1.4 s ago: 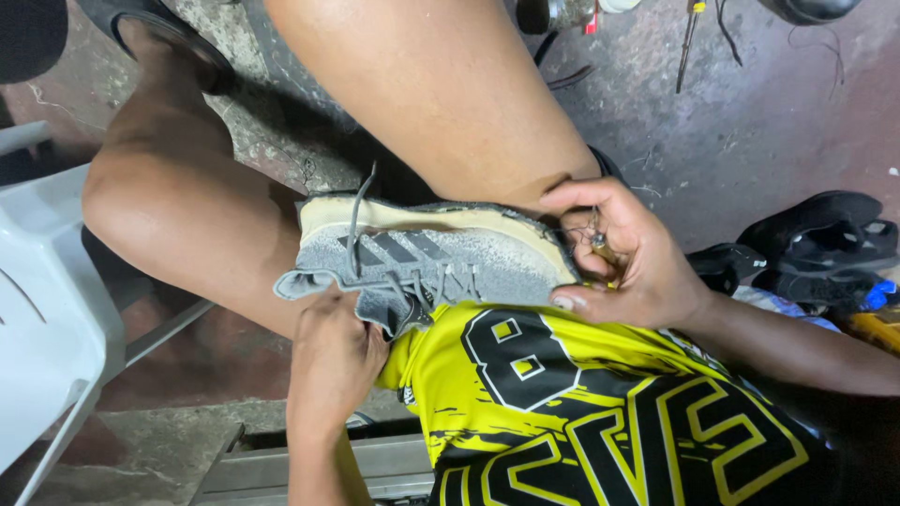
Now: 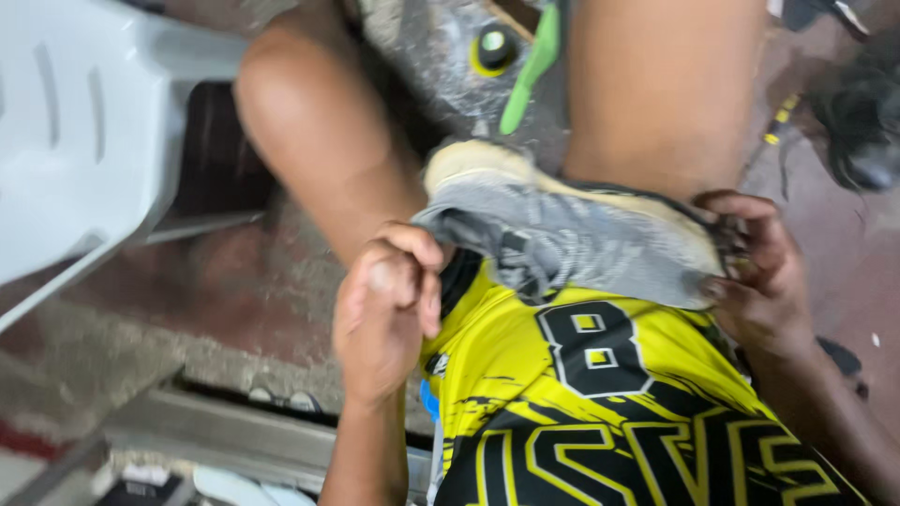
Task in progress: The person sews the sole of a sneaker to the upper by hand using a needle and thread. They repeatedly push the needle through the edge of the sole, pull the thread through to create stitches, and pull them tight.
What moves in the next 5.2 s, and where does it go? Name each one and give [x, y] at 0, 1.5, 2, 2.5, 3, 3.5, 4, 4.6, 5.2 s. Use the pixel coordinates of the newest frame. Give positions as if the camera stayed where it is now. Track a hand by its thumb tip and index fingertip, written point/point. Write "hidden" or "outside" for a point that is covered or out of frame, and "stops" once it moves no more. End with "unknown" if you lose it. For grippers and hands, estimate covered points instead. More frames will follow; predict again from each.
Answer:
gray sneaker with cream sole: [570, 229] [514, 249] [515, 251] [517, 244] [498, 258] [496, 259] [500, 256] [499, 252] [515, 239]
stitching awl with yellow handle: [731, 246] [677, 282] [671, 287] [669, 287] [707, 317] hidden hidden [737, 253] [686, 278]
dark sewing thread: hidden [348, 241] [351, 235] [362, 235] [359, 239] [358, 239] [364, 234] stops
left hand: [373, 276]/[396, 295] [428, 289]/[450, 269] [446, 289]/[447, 278] [460, 276]/[464, 259] [455, 277]/[456, 261] [455, 274]/[458, 261] [454, 265]/[459, 248] [453, 264]/[460, 243] [461, 271]/[463, 256]
right hand: [687, 282]/[714, 207] [632, 326]/[627, 248] [630, 341]/[619, 255] [639, 354]/[626, 235] [685, 368]/[668, 257] [710, 327]/[680, 255] [719, 298]/[725, 317] [735, 264]/[729, 297] [616, 333]/[650, 265]

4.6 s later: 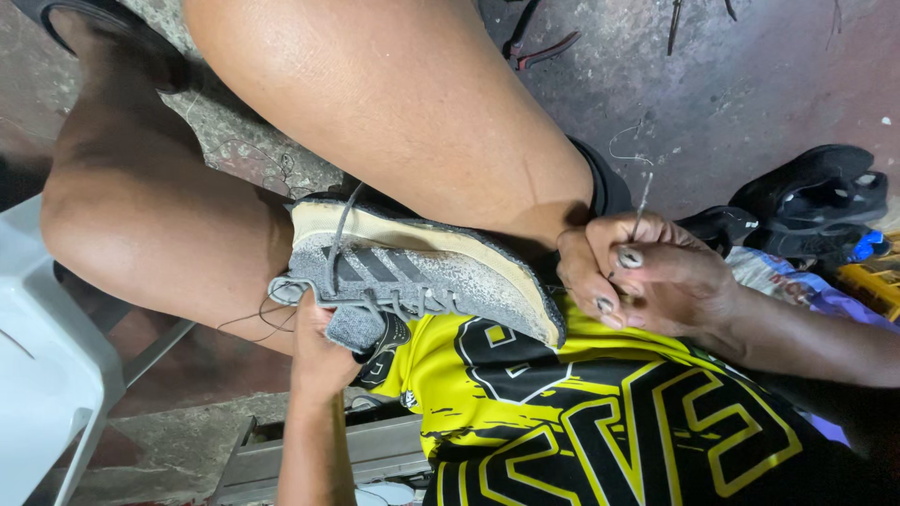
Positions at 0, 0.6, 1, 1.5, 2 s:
stitching awl with yellow handle: [633, 236] [591, 273] [582, 273] [586, 258] [594, 267]
dark sewing thread: [264, 320] [262, 325] [252, 331] [256, 320] [236, 324]
right hand: [628, 257]/[638, 287] [533, 355]/[548, 271] [543, 350]/[550, 288] [583, 285]/[578, 307] [579, 294]/[590, 308]

